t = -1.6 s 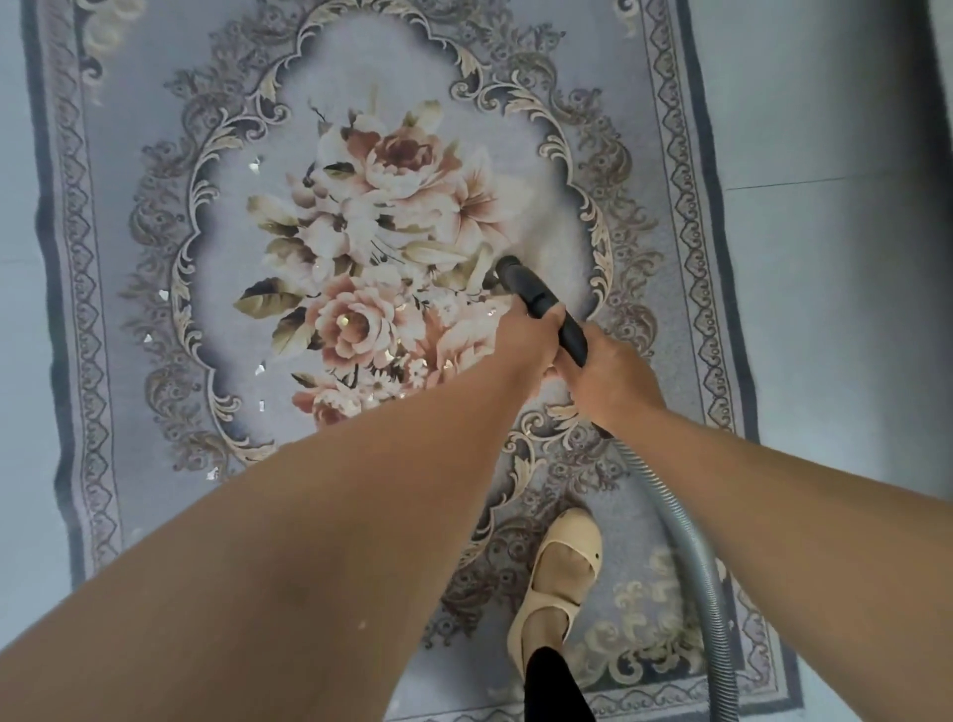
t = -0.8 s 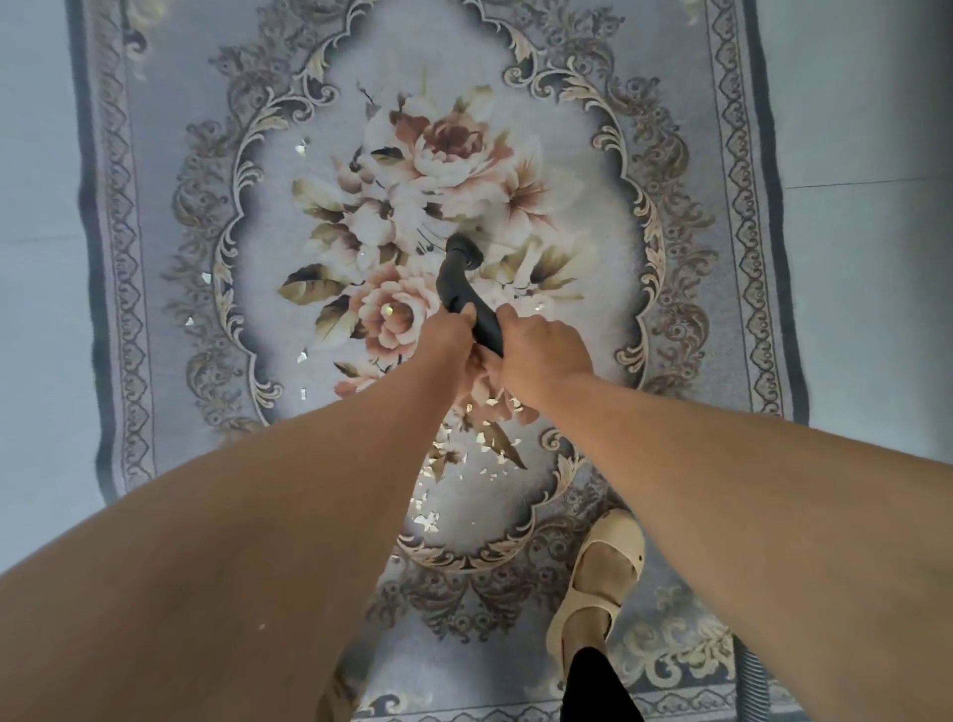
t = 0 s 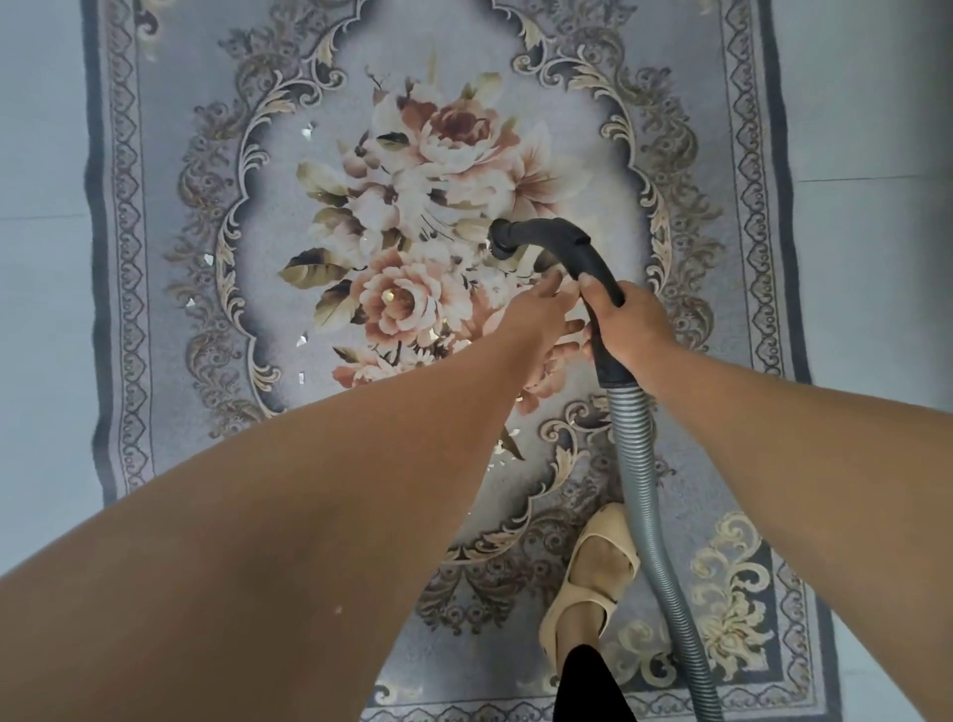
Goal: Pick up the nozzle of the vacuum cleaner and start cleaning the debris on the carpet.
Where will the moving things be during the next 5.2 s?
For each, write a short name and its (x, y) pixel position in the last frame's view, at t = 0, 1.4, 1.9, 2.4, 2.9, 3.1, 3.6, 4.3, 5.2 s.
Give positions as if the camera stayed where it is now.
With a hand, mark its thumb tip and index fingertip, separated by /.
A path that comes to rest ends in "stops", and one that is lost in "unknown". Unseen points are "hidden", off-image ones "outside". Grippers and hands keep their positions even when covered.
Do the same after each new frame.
black vacuum nozzle with grey hose: (587, 263) (521, 277) (474, 292) (443, 304) (430, 295) (452, 323) (536, 380) (527, 349) (478, 389)
left hand: (578, 284)/(560, 273) (550, 296)/(544, 312) (504, 321)/(502, 327) (466, 339)/(467, 339) (449, 323)/(441, 301) (469, 337)/(444, 310) (550, 373)/(497, 335) (534, 331)/(494, 290) (480, 374)/(473, 361)
right hand: (576, 268)/(584, 306) (550, 338)/(572, 303) (504, 353)/(521, 320) (464, 368)/(485, 324) (444, 353)/(471, 329) (454, 377)/(484, 362) (527, 402)/(523, 432) (511, 368)/(507, 384) (472, 423)/(496, 432)

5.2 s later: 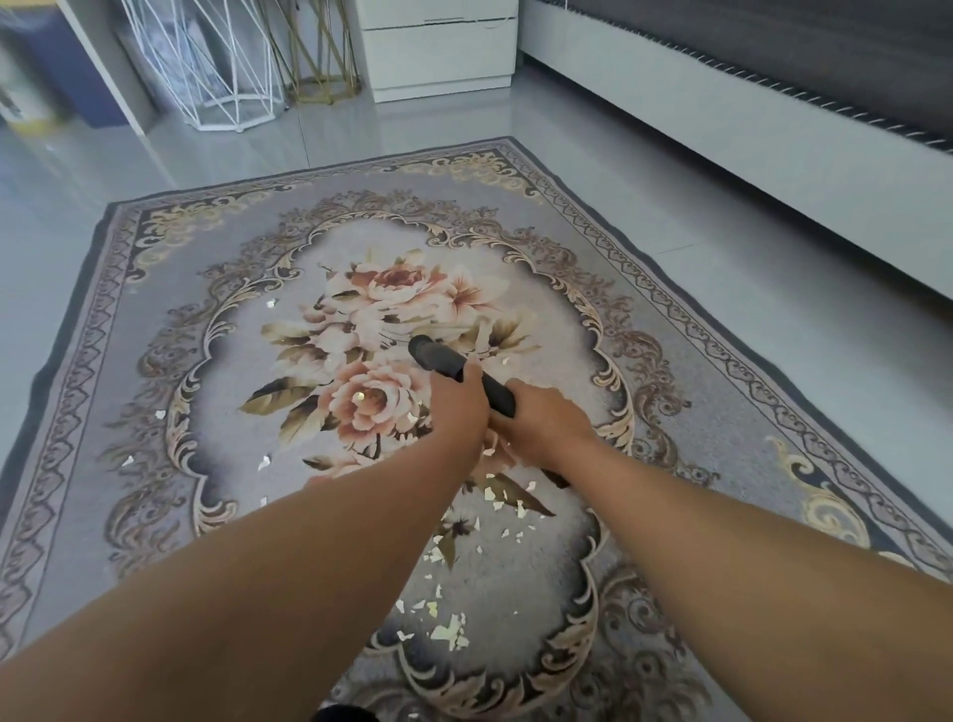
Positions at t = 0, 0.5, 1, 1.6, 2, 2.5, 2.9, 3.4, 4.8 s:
black vacuum nozzle with grey hose: (472, 378) (509, 382) (568, 388) (574, 394) (567, 419) (496, 419) (536, 403) (429, 419) (601, 447)
left hand: (469, 363)/(459, 375) (512, 358)/(479, 376) (568, 371)/(535, 371) (568, 382)/(522, 381) (562, 412)/(532, 413) (492, 413)/(455, 407) (529, 394)/(489, 389) (425, 411)/(390, 407) (608, 436)/(560, 442)
right hand: (477, 402)/(506, 414) (507, 403)/(537, 427) (564, 403)/(589, 433) (584, 410)/(610, 430) (581, 444)/(607, 456) (503, 437)/(525, 440) (547, 424)/(575, 437) (435, 440)/(459, 414) (617, 468)/(639, 483)

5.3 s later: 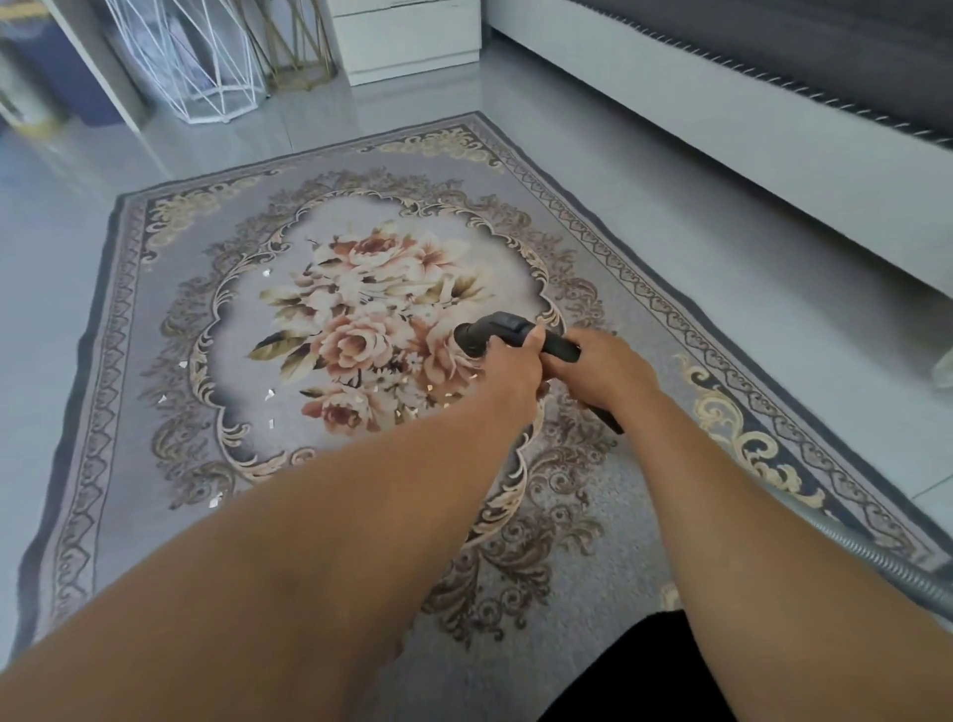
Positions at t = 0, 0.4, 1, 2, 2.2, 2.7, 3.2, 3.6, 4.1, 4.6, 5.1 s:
black vacuum nozzle with grey hose: (533, 336) (540, 373) (527, 383) (491, 418) (516, 423) (534, 378) (540, 427) (528, 454) (513, 446) (493, 381) (516, 437)
left hand: (536, 327)/(499, 334) (548, 362)/(500, 373) (534, 376)/(487, 385) (498, 413)/(497, 421) (524, 413)/(521, 415) (535, 382)/(540, 381) (545, 437)/(554, 445) (539, 451)/(539, 471) (526, 441)/(525, 463) (497, 396)/(496, 389) (535, 452)/(535, 465)
right hand: (537, 351)/(560, 368) (547, 390)/(567, 398) (529, 402)/(552, 404) (478, 433)/(515, 452) (503, 437)/(542, 456) (527, 384)/(558, 411) (528, 440)/(562, 471) (511, 476)/(548, 496) (495, 466)/(529, 488) (498, 406)/(518, 413) (508, 463)/(546, 474)

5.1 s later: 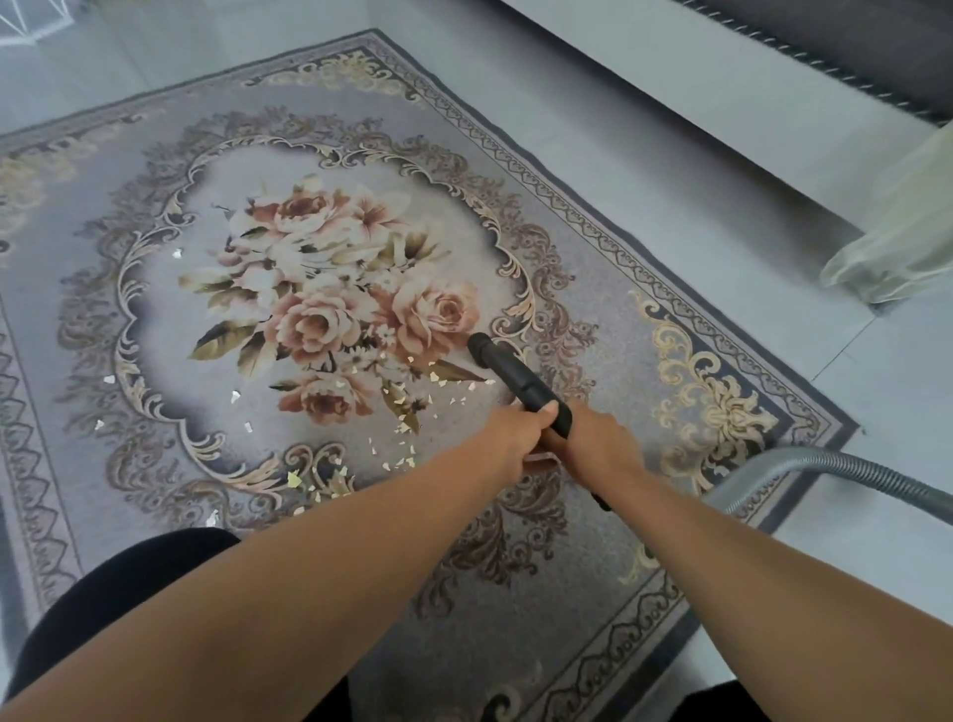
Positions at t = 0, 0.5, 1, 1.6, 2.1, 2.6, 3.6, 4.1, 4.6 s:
black vacuum nozzle with grey hose: (535, 395) (556, 362) (559, 389) (538, 367) (536, 386) (509, 374) (447, 351) (431, 349) (513, 383)
left hand: (559, 406)/(555, 416) (569, 360)/(573, 376) (575, 388)/(577, 399) (550, 365)/(556, 380) (555, 387)/(555, 396) (530, 377)/(529, 385) (460, 352)/(464, 354) (438, 349)/(439, 353) (542, 385)/(540, 397)
right hand: (535, 421)/(565, 422) (548, 378)/(577, 400) (557, 403)/(578, 422) (538, 380)/(559, 400) (538, 403)/(563, 425) (521, 395)/(543, 414) (464, 368)/(479, 379) (458, 372)/(462, 376) (530, 407)/(539, 410)

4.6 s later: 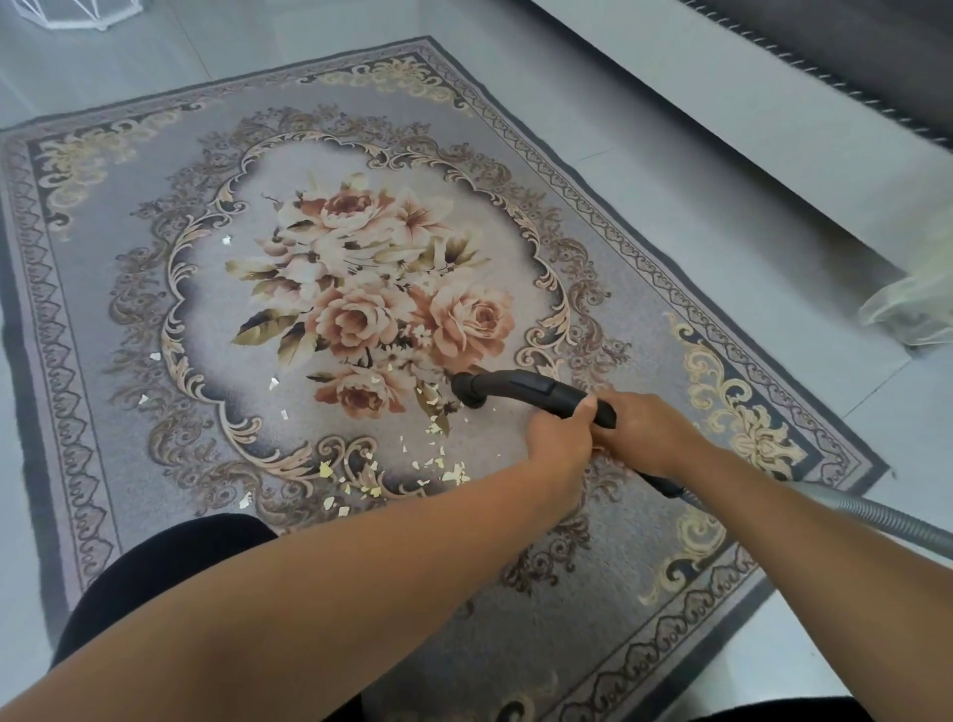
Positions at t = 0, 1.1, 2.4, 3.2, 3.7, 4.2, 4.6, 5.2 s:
black vacuum nozzle with grey hose: (560, 396) (517, 396) (610, 411) (614, 448) (575, 453) (549, 449) (565, 470) (577, 478)
left hand: (588, 401)/(583, 412) (545, 391)/(536, 412) (641, 417)/(641, 427) (653, 453)/(648, 462) (606, 449)/(603, 460) (581, 457)/(544, 457) (597, 473)/(594, 478) (601, 471)/(612, 485)
right hand: (577, 421)/(585, 425) (552, 415)/(547, 421) (632, 439)/(639, 437) (636, 476)/(640, 474) (596, 476)/(602, 480) (569, 467)/(590, 473) (583, 490)/(596, 485) (600, 499)/(619, 503)

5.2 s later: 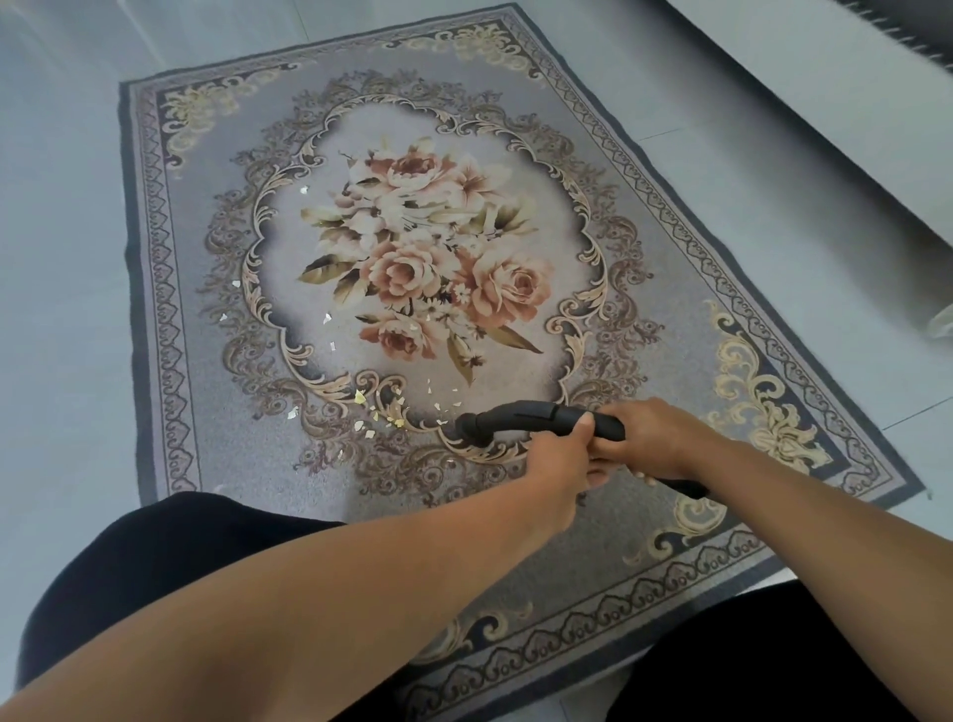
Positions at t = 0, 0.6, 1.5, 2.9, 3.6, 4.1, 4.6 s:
black vacuum nozzle with grey hose: (566, 420) (602, 413) (535, 431) (450, 379) (505, 407) (434, 391) (406, 385)
left hand: (589, 417)/(599, 433) (623, 420)/(627, 426) (555, 438)/(555, 439) (460, 389)/(451, 382) (526, 419)/(484, 418) (453, 399)/(420, 394) (420, 390)/(392, 392)
right hand: (582, 439)/(600, 447) (619, 435)/(631, 441) (549, 448)/(570, 453) (457, 392)/(487, 406) (518, 424)/(542, 429) (450, 407)/(468, 413) (431, 404)/(437, 401)

